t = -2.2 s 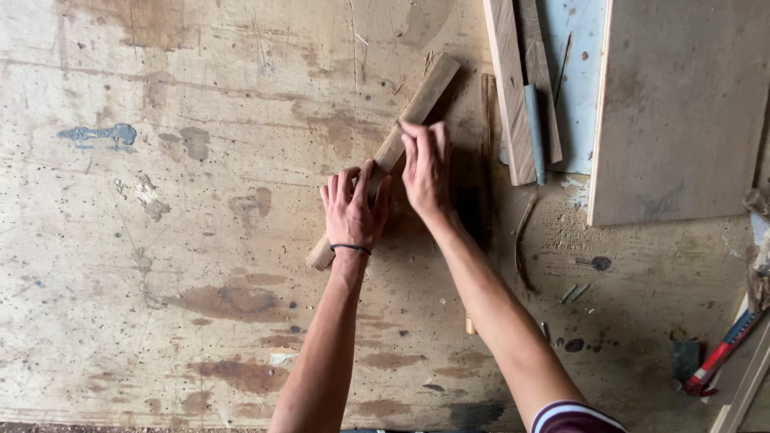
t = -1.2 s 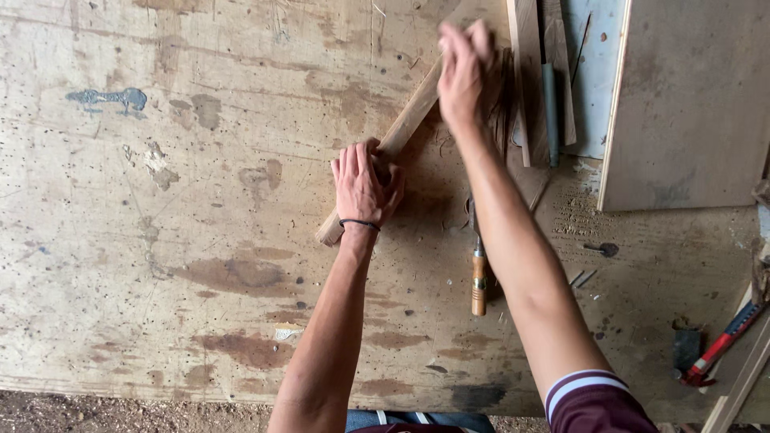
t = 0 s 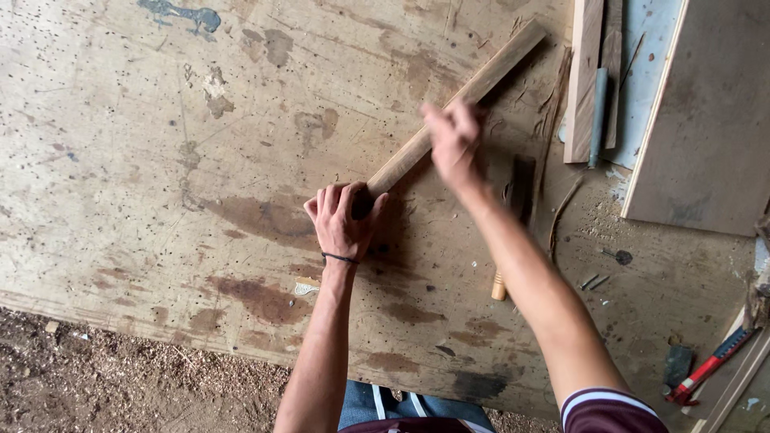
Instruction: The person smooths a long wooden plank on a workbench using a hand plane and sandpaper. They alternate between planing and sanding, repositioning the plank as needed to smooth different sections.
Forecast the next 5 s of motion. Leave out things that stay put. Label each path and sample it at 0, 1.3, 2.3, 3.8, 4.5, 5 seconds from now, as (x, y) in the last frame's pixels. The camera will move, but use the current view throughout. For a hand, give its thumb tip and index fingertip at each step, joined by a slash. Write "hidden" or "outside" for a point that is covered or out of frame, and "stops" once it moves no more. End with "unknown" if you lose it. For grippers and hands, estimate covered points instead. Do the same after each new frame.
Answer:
long narrow wooden plank: (436, 129) (443, 127) (446, 123) (447, 117) (455, 122) (452, 126)
small dark piece of sandpaper: hidden hidden (420, 145) (392, 186) (371, 197) (381, 193)
left hand: (385, 195)/(362, 184) (384, 207)/(343, 166) (387, 206)/(353, 174) (386, 203)/(366, 175) (376, 208)/(367, 189) (377, 207)/(368, 192)
right hand: (435, 112)/(439, 124) (396, 179)/(389, 171) (417, 152)/(412, 143) (398, 194)/(390, 183) (378, 208)/(373, 193) (388, 194)/(388, 184)

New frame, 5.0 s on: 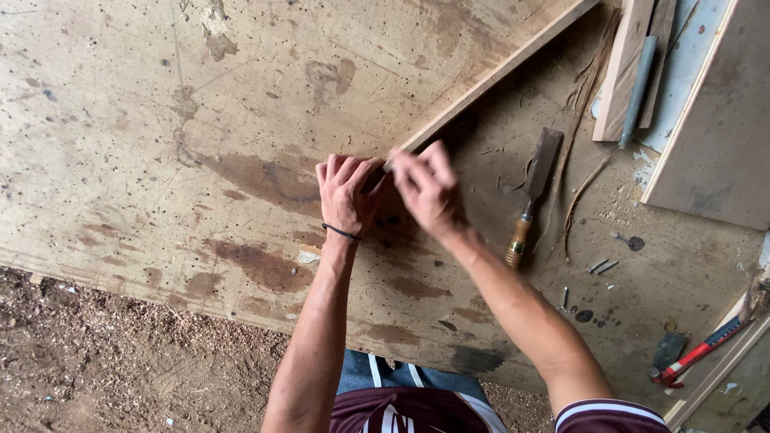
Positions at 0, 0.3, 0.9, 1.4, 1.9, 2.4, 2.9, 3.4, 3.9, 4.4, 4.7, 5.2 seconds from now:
long narrow wooden plank: (479, 89) (475, 90) (477, 88) (487, 86) (488, 90) (497, 73) (489, 76) (487, 82) (472, 94) (428, 121) stops
small dark piece of sandpaper: (392, 160) (437, 115) (427, 118) (395, 155) (493, 73) (455, 100) (473, 86) (536, 42) (542, 31) (499, 68) (534, 36) (531, 32)
left hand: (388, 175)/(379, 159) (388, 174)/(380, 160) (400, 165)/(393, 148) (398, 166)/(393, 150) (434, 156)/(408, 124) (436, 129)/(431, 112) (463, 109)/(453, 83) (471, 106)/(460, 85) (475, 104)/(459, 97) (476, 99)/(483, 58) (486, 94)/(485, 30) (485, 91)/(484, 34)
right hand: (400, 162)/(400, 150) (433, 123)/(435, 114) (427, 121)/(433, 115) (401, 154)/(403, 150) (484, 79)/(491, 70) (460, 104)/(466, 97) (476, 89)/(480, 79) (524, 46)/(533, 38) (537, 38)/(545, 28) (496, 79)/(507, 64) (522, 49)/(532, 42) (525, 40)/(537, 29)

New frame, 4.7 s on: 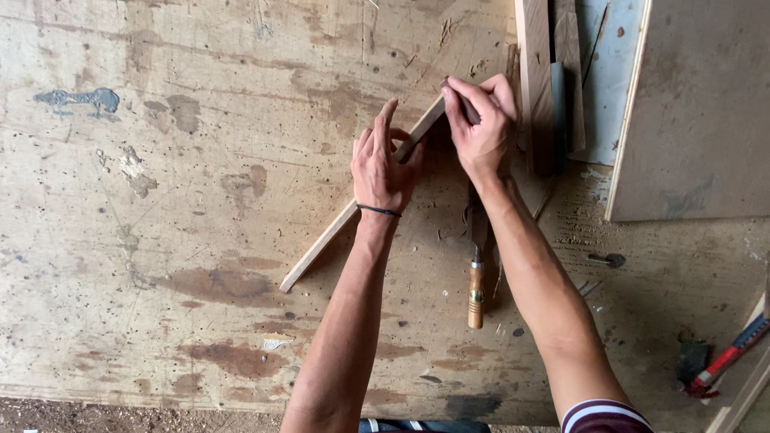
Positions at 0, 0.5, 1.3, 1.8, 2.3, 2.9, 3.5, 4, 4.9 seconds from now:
small dark piece of sandpaper: (448, 83) (446, 80) (440, 115) (463, 83) (448, 98) (458, 84) (461, 88) (422, 116) (397, 131)
left hand: (419, 147)/(391, 98) (419, 143)/(393, 101) (424, 147)/(398, 104) (425, 145)/(398, 104) (424, 143)/(396, 103) (424, 145)/(398, 105) (426, 141)/(410, 119) (344, 223)/(327, 206) (342, 228)/(332, 210)
right hand: (441, 98)/(448, 89) (443, 88)/(451, 75) (438, 121)/(442, 111) (458, 92)/(463, 84) (449, 108)/(449, 98) (450, 94)/(451, 86) (460, 95)/(460, 88) (417, 132)/(418, 121) (392, 136)/(394, 133)

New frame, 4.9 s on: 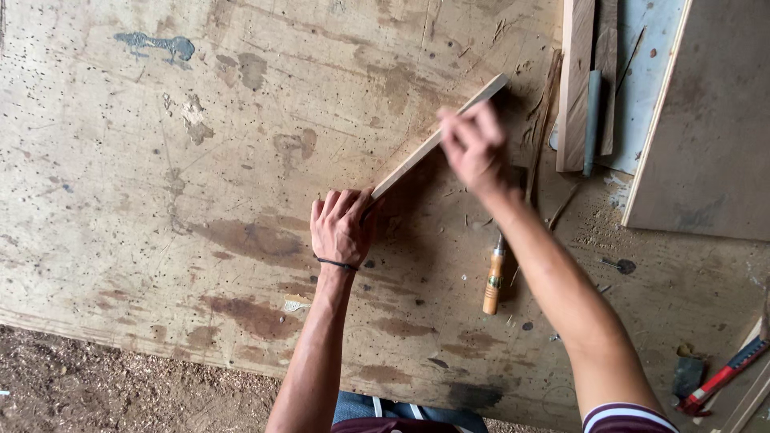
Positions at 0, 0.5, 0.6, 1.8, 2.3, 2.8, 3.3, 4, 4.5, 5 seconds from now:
long narrow wooden plank: (415, 158) (416, 156) (417, 159) (425, 149) (421, 149) (410, 156) (411, 152) stops
small dark piece of sandpaper: (444, 118) (481, 90) (497, 77) (500, 61) (503, 58) (499, 46) (492, 55) (494, 47) (485, 42) (499, 57)
left hand: (376, 204)/(369, 185) (379, 202)/(371, 186) (380, 202)/(372, 187) (376, 199)/(377, 181) (376, 200)/(376, 181) (416, 153)/(432, 116) (414, 156)/(433, 123) (410, 153)/(425, 122) (422, 152)/(413, 118) (422, 151)/(415, 118)
right hand: (438, 122)/(441, 120) (477, 96)/(479, 90) (494, 79)/(496, 72) (506, 60)/(501, 52) (509, 59)/(504, 51) (506, 49)/(500, 41) (496, 55)/(490, 48) (500, 46)/(491, 41) (491, 54)/(485, 44) (500, 63)/(496, 50)

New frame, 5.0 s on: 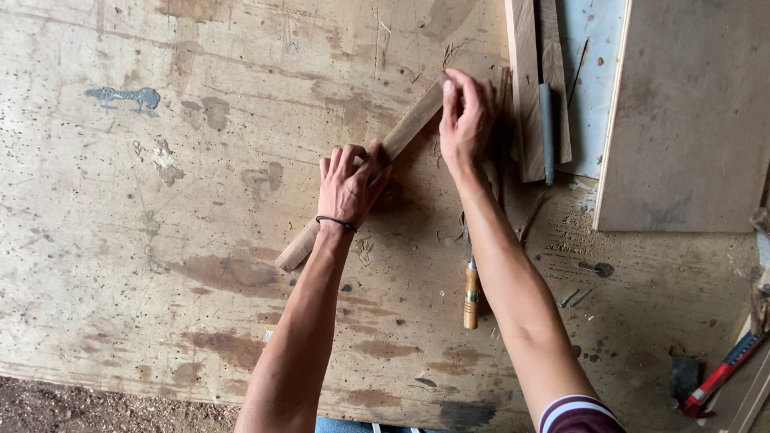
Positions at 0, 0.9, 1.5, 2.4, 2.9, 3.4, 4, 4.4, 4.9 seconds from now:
long narrow wooden plank: (371, 168) (368, 163) (368, 167) (369, 172) (366, 172) (366, 174) (378, 157) stops
small dark piece of sandpaper: (448, 78) (435, 68) (440, 78) (420, 90) (408, 104) (351, 179) (349, 180) (336, 200) (320, 225)
left hand: (386, 170)/(376, 139) (385, 170)/(374, 139) (390, 167)/(366, 138) (393, 170)/(362, 135) (369, 201)/(337, 175) (337, 230)/(303, 206) (343, 222)/(299, 197) (332, 233)/(288, 211) (329, 237)/(291, 213)
right hand: (449, 84)/(445, 73) (441, 74)/(438, 65) (434, 84)/(434, 75) (413, 99)/(412, 94) (408, 109)/(410, 101) (354, 181)/(348, 175) (353, 177)/(351, 169) (338, 195)/(337, 189) (326, 226)/(323, 215)

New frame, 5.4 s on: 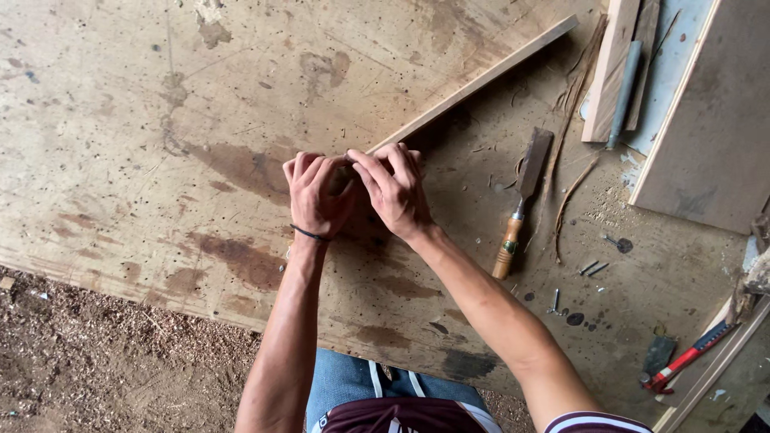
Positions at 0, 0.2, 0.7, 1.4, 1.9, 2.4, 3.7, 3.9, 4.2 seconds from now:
long narrow wooden plank: (451, 100) (452, 101) (448, 101) (453, 102) (436, 120) (444, 119) stops
small dark piece of sandpaper: (350, 159) (373, 142) (429, 101) (509, 42) (489, 62) (540, 36) (514, 76) (544, 54) (517, 71)
left hand: (355, 178)/(347, 160) (364, 173)/(349, 166) (362, 173)/(347, 163) (406, 162)/(376, 114) (456, 114)/(443, 64) (458, 119)/(446, 67) (464, 123)/(457, 87) stops
right hand: (355, 169)/(352, 152) (400, 126)/(391, 118) (378, 136)/(371, 125) (511, 47)/(514, 34) (493, 71)/(496, 62) (537, 42)/(538, 36) (517, 80)/(517, 70) (542, 60)/(542, 52) (508, 79)/(509, 74)

